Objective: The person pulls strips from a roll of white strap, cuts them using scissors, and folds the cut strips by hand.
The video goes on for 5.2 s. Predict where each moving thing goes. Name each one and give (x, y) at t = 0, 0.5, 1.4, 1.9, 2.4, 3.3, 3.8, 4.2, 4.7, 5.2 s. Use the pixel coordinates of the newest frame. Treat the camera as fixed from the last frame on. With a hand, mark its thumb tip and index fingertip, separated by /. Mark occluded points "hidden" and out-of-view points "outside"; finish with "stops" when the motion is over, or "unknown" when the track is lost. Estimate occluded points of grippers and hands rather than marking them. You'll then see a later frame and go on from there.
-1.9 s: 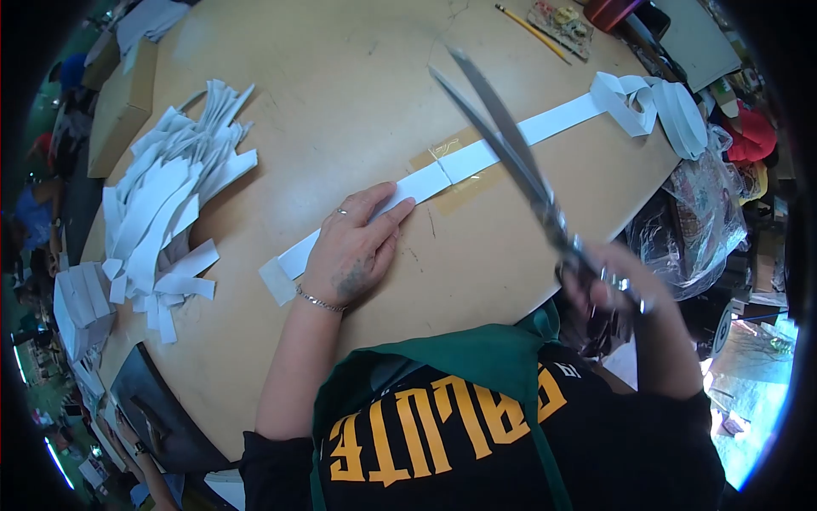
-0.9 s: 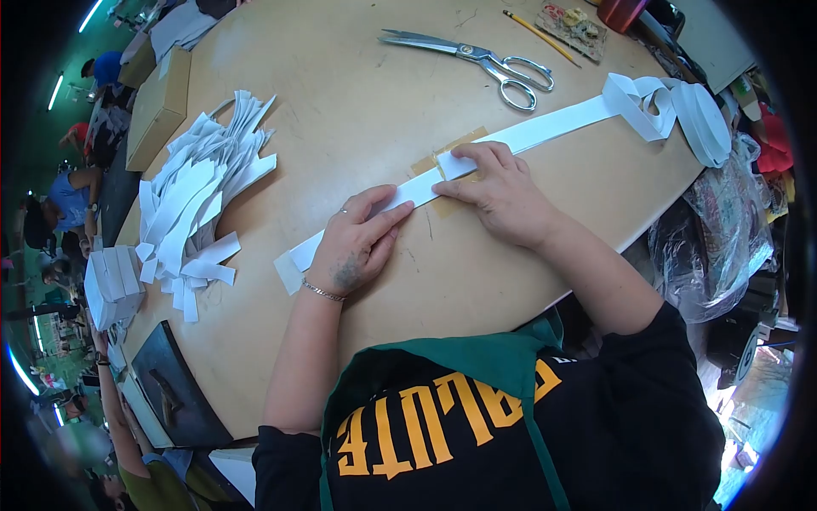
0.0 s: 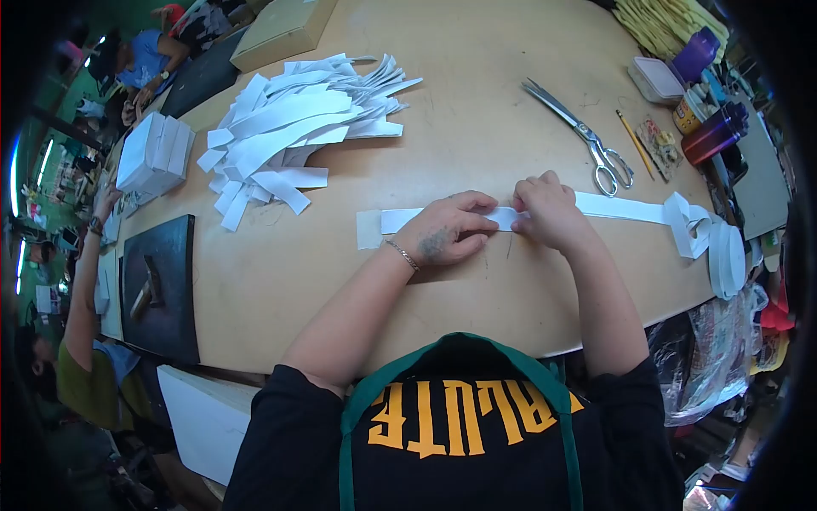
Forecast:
roll of white strap with long loose end: (625, 208) (644, 213) (671, 216) (658, 230) (648, 241) outside (581, 231) (547, 210) (504, 223) (497, 233)
short white strap strip: (411, 220) (404, 193) hidden hidden hidden hidden hidden hidden hidden hidden
left hand: (480, 241)/(497, 224) (391, 196)/(388, 183) (562, 203)/(550, 192) (495, 215)/(492, 213) (299, 293)/(291, 293) (239, 311)/(232, 307) (399, 240)/(394, 237) (413, 241)/(409, 234) (417, 224)/(412, 213) (419, 223)/(417, 213)
right hand: (519, 227)/(521, 209) (510, 242)/(513, 212) (560, 213)/(564, 194) (699, 239)/(713, 228) (707, 252)/(722, 225) (412, 319)/(409, 302) (689, 219)/(695, 209) (445, 238)/(438, 213) (439, 220)/(442, 220) (443, 219)/(446, 219)

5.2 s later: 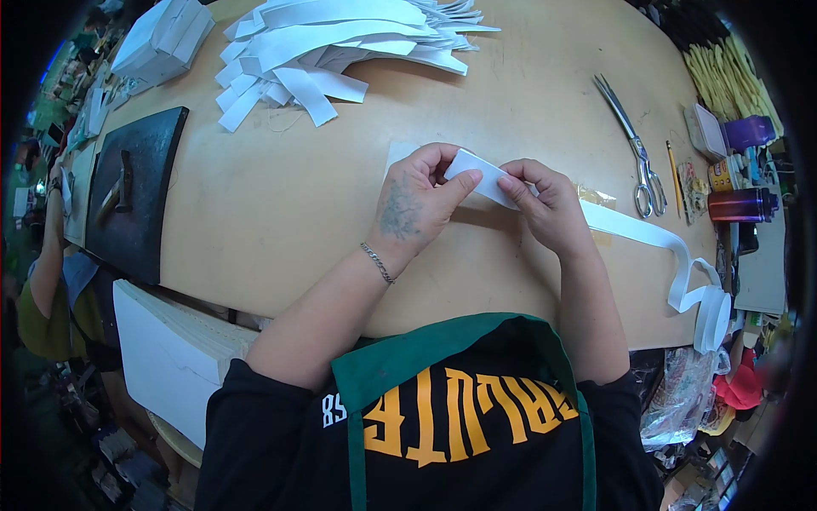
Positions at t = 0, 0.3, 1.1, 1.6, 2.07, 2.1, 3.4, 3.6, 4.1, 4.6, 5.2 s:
roll of white strap with long loose end: (619, 225) (617, 223) (607, 214) (593, 208) (587, 206) (587, 206) (565, 200) (564, 199) (565, 197) (564, 198) (577, 201)
left hand: (475, 175)/(471, 163) (472, 171)/(469, 164) (401, 170)/(394, 153) (407, 191)/(422, 174) stops
right hand: (499, 179)/(497, 180) (499, 178)/(497, 177) (458, 167)/(459, 160) (452, 166)/(454, 162) stops

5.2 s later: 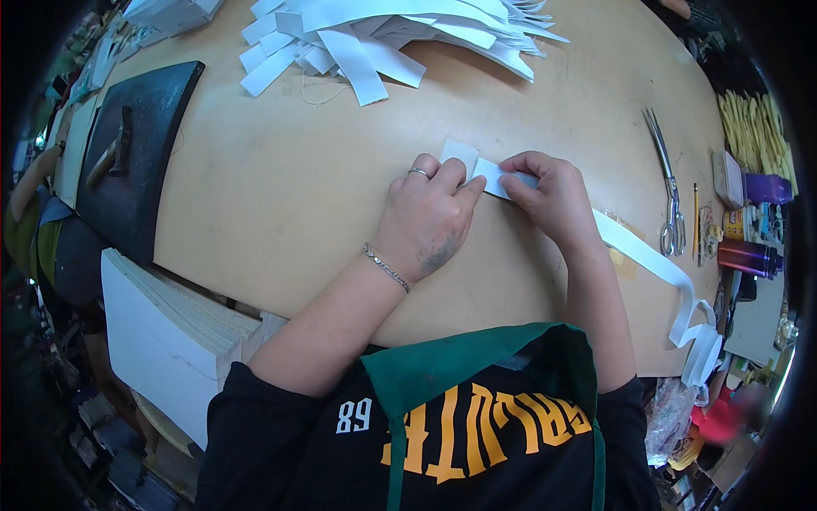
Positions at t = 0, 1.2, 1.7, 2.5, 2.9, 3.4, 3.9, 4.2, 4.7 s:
large metal scissors: (670, 188) (670, 188) (670, 188) (670, 188) (670, 188) (671, 191) (689, 213) (611, 364) (606, 357)
roll of white strap with long loose end: (628, 244) (617, 242) (615, 236) (645, 256) (644, 255) (652, 259) (660, 263) (660, 262) (664, 268)
left hand: (461, 198)/(481, 184) (473, 202)/(504, 189) (489, 218)/(541, 200) (544, 245)/(573, 230) (562, 233)/(579, 233) unknown
right hand: (509, 180)/(507, 170) (620, 241)/(626, 238) (623, 240)/(633, 232) (561, 262)/(590, 228) (562, 263)/(592, 229) (669, 236)/(678, 226) (680, 264)/(677, 265) (589, 409)/(581, 405) (593, 398)/(565, 403)

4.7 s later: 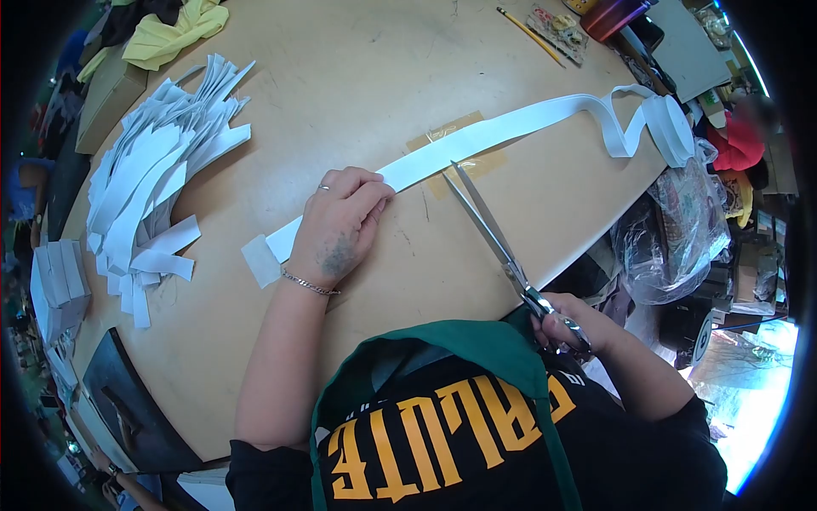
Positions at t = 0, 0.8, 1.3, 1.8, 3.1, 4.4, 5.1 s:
large metal scissors: (518, 276) (486, 231) (483, 228) (486, 235) (483, 29) stops
roll of white strap with long loose end: (508, 125) (484, 116) (468, 107) (470, 98) (588, 101) (556, 130) (568, 107)
short white strap strip: hidden hidden hidden hidden (388, 177) (365, 228) hidden
left hand: (380, 201)/(386, 196) (379, 204)/(383, 198) (378, 205)/(382, 198) (373, 213)/(386, 195) (381, 211)/(401, 185) (351, 242)/(344, 235) (317, 141)/(301, 99)
right hand: (543, 321)/(539, 331) (497, 280)/(506, 302) (495, 283)/(500, 303) (487, 297)/(509, 308) (453, 197)/(445, 165) (409, 209)/(402, 181) (468, 158)/(460, 138)

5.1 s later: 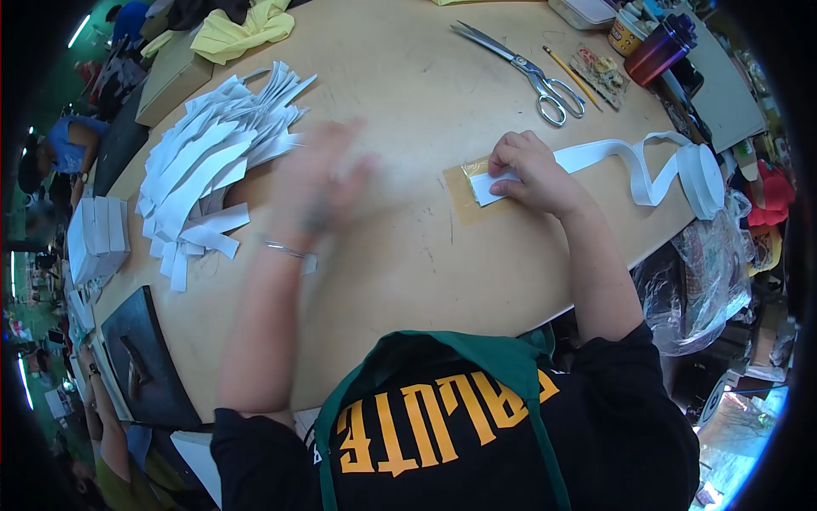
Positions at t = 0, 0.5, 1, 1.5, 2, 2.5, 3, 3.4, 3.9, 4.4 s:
roll of white strap with long loose end: (590, 153) (604, 156) (543, 229) (549, 210) (512, 225) outside (467, 236) (448, 222) (454, 215) (443, 223)
left hand: (364, 161)/(353, 123) (495, 199)/(484, 177) (334, 285)/(337, 275) (195, 349)/(194, 349) (196, 370)/(195, 368) (154, 419)/(145, 411) (261, 304)/(265, 294) (363, 269)/(364, 263) (347, 252)/(354, 250) (342, 244)/(356, 250)
right hand: (497, 192)/(492, 172) (497, 192)/(495, 173) (524, 221)/(539, 208) (656, 198)/(677, 174) (690, 203)/(697, 161) (248, 395)/(244, 368) (666, 181)/(673, 180) (465, 192)/(452, 155) (361, 251)/(367, 246) (359, 247)/(362, 242)

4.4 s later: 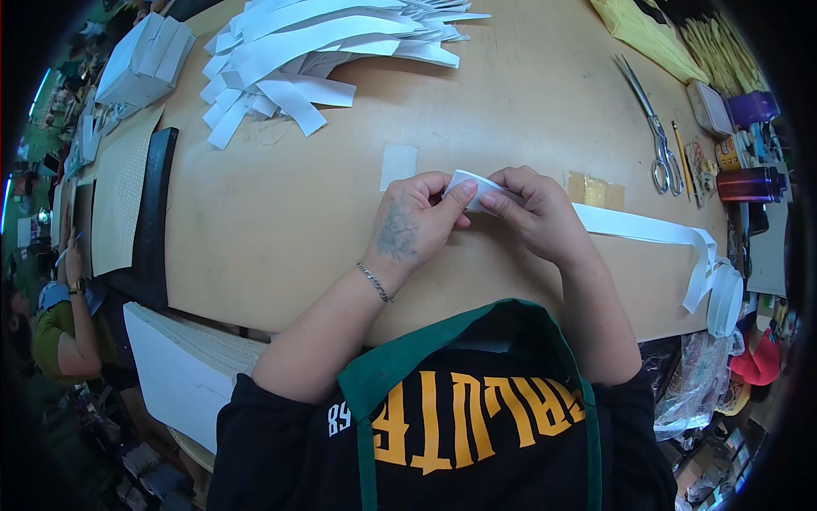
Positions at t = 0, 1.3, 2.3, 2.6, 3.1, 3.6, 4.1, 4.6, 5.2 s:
roll of white strap with long loose end: (613, 224) (566, 192) (566, 187) (566, 188) (566, 186) (566, 185) (570, 187) stops
left hand: (472, 183)/(471, 196) (415, 186)/(407, 179) (405, 187)/(400, 173) (406, 188)/(401, 175) (407, 188)/(405, 174) (407, 188)/(406, 173) (407, 186)/(409, 172) (405, 189)/(403, 181) (403, 190)/(400, 186)
right hand: (483, 195)/(482, 192) (437, 168)/(443, 157) stops

